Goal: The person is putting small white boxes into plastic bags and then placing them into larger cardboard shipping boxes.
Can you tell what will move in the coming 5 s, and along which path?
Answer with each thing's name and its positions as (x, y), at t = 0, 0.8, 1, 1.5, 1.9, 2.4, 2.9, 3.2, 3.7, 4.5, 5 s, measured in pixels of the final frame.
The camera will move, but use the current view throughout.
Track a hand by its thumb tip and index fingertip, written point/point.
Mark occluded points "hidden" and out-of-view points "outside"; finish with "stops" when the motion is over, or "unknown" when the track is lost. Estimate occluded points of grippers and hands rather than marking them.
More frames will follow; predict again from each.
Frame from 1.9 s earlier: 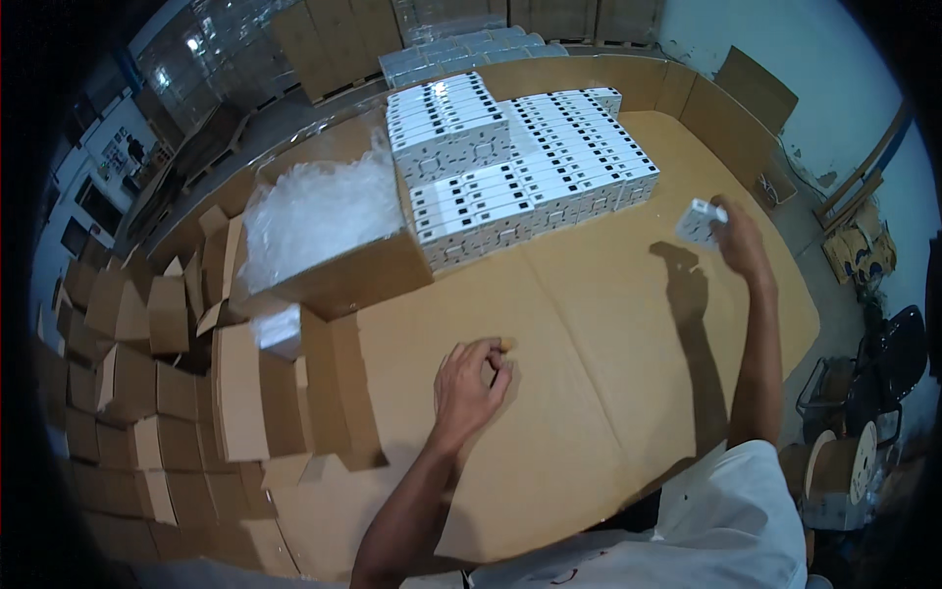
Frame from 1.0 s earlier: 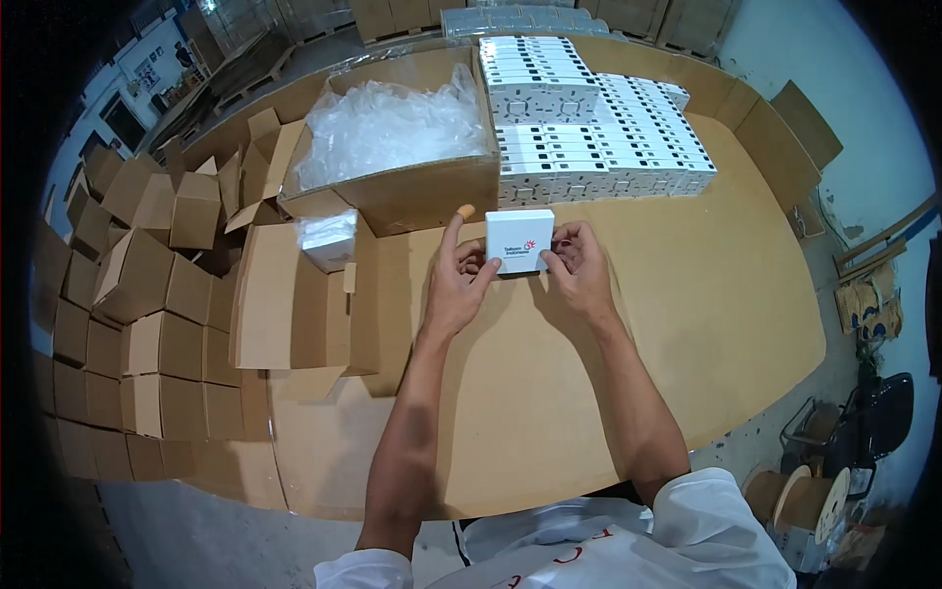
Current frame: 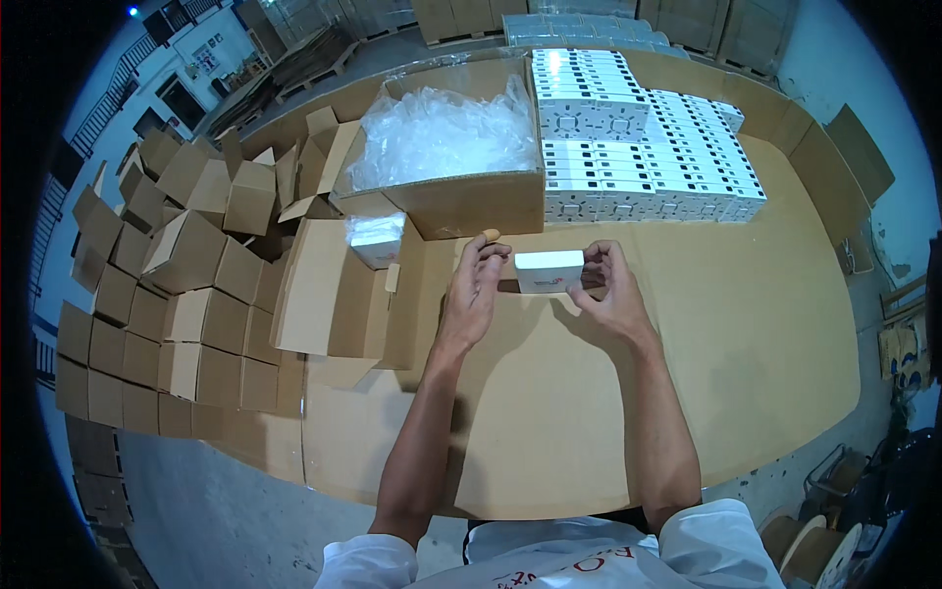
small white box with red logo: (549, 271) (554, 269) (554, 269) (554, 269) (554, 269) (554, 269) (554, 269) (554, 269) (554, 269) (564, 252) (572, 246)
clear plastic bag: hidden hidden hidden (531, 45) (578, 366) (529, 365) (526, 360) (530, 354) (532, 322) (523, 314) (525, 315)
left hand: (505, 264)/(499, 238) (456, 103)/(445, 88) (445, 87)/(441, 76) (471, 60)/(461, 39) (552, 338)/(550, 326) (523, 324)/(527, 321) (509, 310)/(512, 315) (519, 324)/(519, 305) (526, 349)/(522, 301) (518, 346)/(512, 314) (518, 346)/(513, 314)
right hand: (574, 288)/(587, 260) (636, 262)/(637, 240) (637, 260)/(638, 238) (678, 258)/(679, 235) (644, 321)/(647, 281) (561, 336)/(562, 327) (555, 339)/(558, 337) (550, 335)/(558, 331) (573, 326)/(565, 320) (586, 271)/(597, 257) (600, 278)/(611, 265)

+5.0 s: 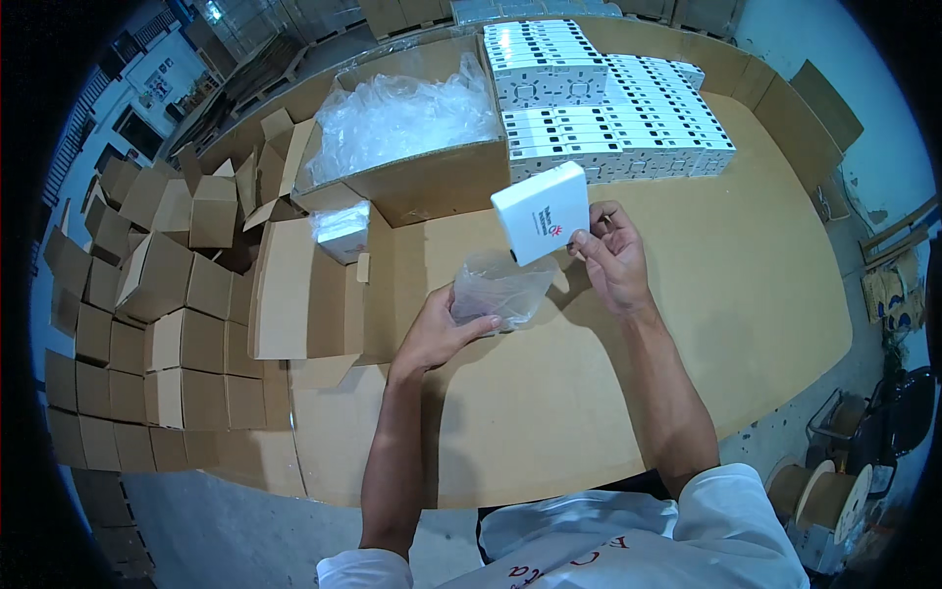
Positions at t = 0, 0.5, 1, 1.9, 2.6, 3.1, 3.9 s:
small white box with red logo: (542, 214) (530, 245) (513, 259) (491, 277) (496, 281) (498, 277) (499, 270)
clear plastic bag: (502, 289) (499, 298) (501, 298) (487, 305) (494, 281) (495, 271) (495, 272)
left hand: (499, 322)/(489, 289) (496, 324)/(488, 292) (501, 323)/(493, 286) (473, 276)/(479, 267) (446, 262)/(456, 239) (446, 264)/(451, 233) (471, 283)/(484, 270)
right hand: (578, 237)/(587, 223) (571, 247)/(580, 227) (549, 256)/(558, 236) (527, 270)/(528, 264) (537, 259)/(535, 257) (538, 256)/(537, 245) (523, 270)/(509, 267)

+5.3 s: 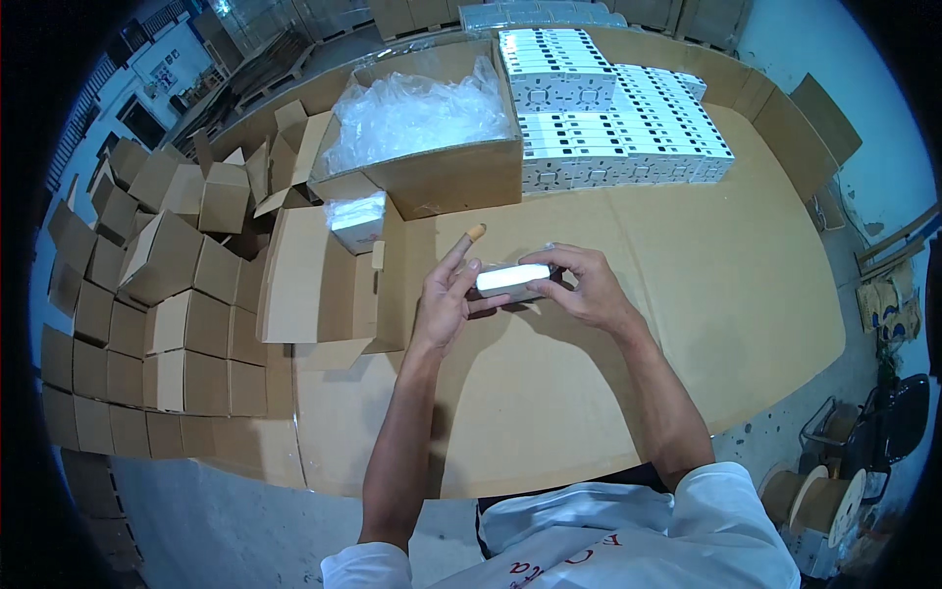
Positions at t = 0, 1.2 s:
small white box with red logo: (514, 283) (458, 312)
clear plastic bag: (514, 283) (459, 310)
left hand: (473, 257)/(489, 244) (454, 345)/(455, 322)
right hand: (536, 285)/(526, 265) (487, 308)/(475, 286)

